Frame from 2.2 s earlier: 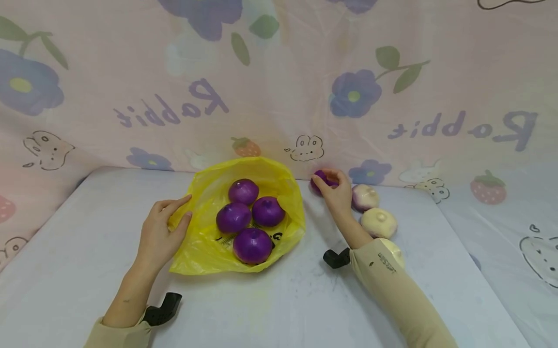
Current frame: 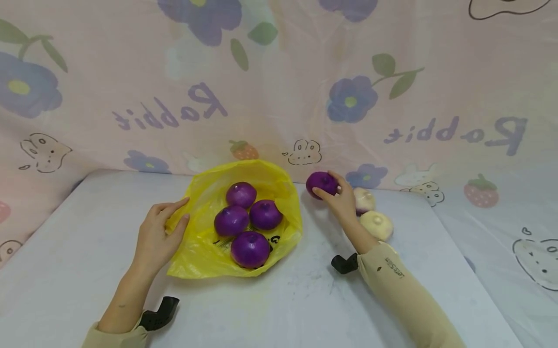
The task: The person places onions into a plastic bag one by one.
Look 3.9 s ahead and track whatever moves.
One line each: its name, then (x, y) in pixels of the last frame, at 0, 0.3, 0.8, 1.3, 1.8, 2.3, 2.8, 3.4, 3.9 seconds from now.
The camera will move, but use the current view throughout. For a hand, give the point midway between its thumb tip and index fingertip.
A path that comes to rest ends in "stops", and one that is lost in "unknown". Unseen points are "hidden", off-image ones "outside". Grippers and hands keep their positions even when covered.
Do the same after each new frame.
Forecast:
purple onion with pale pink underside: (322, 185) (316, 184) (306, 181) (292, 175) (269, 174) (244, 182) (228, 190) (207, 198) (208, 205)
right hand: (324, 180) (320, 178) (310, 175) (298, 169) (275, 169) (247, 176) (230, 183) (224, 185) (230, 189)

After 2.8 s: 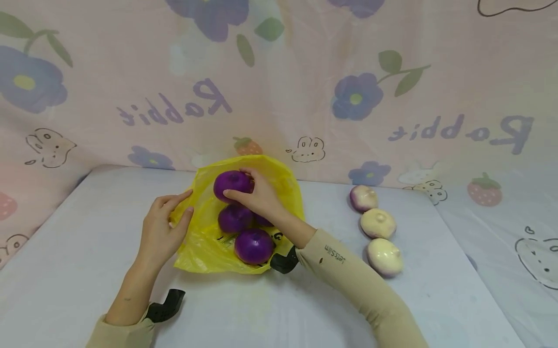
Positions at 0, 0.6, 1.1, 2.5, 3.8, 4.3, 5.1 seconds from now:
purple onion with pale pink underside: (233, 187) (212, 194) (212, 201) stops
right hand: (234, 180) (228, 182) (234, 185) (283, 179) (337, 175) (357, 176) (374, 180)

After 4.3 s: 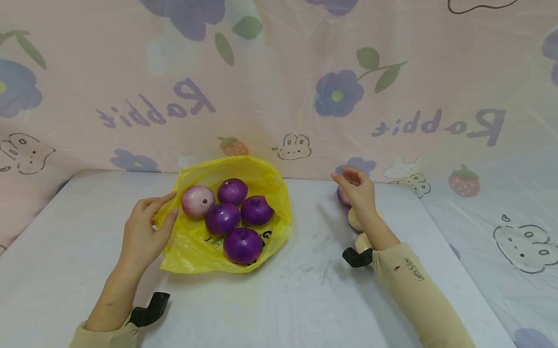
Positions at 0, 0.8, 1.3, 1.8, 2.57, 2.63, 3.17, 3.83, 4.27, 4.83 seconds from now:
small purple and white onion: (344, 196) (344, 196) (344, 196) (347, 193) (344, 190) (344, 189) (334, 180) (319, 177) (305, 174) (288, 172)
right hand: (342, 172) (359, 176) (357, 182) (355, 185) (352, 186) (352, 185) (342, 174) (324, 171) (311, 169) (293, 167)

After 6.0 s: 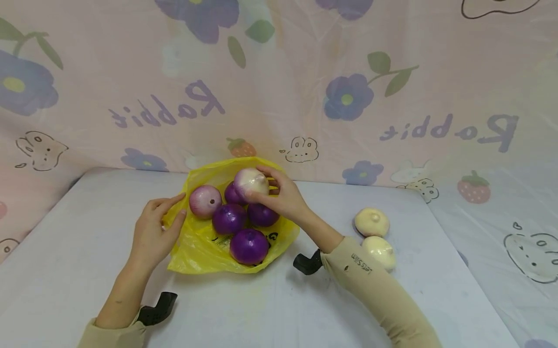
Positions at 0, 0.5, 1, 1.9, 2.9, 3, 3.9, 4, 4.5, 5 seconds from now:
small purple and white onion: (251, 185) (250, 182) (255, 183) (264, 188) stops
right hand: (255, 180) (255, 177) (260, 177) (279, 183) (332, 184) (338, 186) (369, 201) (370, 203) (370, 212) (366, 211)

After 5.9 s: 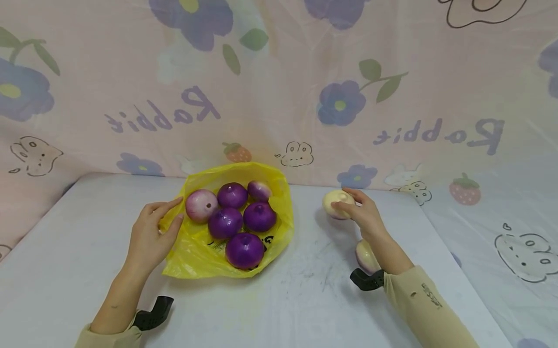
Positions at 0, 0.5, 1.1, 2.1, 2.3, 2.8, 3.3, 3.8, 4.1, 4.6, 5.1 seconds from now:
cream onion with purple patch: (338, 204) (325, 194) (309, 186) (273, 190) (268, 192) (252, 199) (232, 207) (218, 211) (209, 214) (197, 232) (197, 232)
right hand: (342, 195) (330, 185) (314, 178) (275, 182) (270, 184) (252, 192) (230, 201) (215, 205) (207, 209) (210, 214) (225, 211)

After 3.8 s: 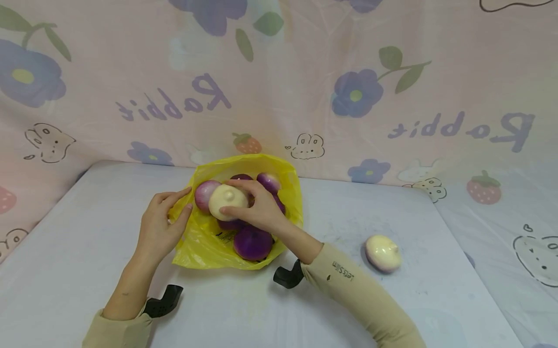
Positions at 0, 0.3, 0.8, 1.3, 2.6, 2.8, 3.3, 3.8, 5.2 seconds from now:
cream onion with purple patch: (228, 203) (219, 206) (206, 222) stops
right hand: (224, 197) (216, 201) (220, 205) (235, 203) (275, 202) (284, 202) (302, 204) (320, 208) (354, 221)

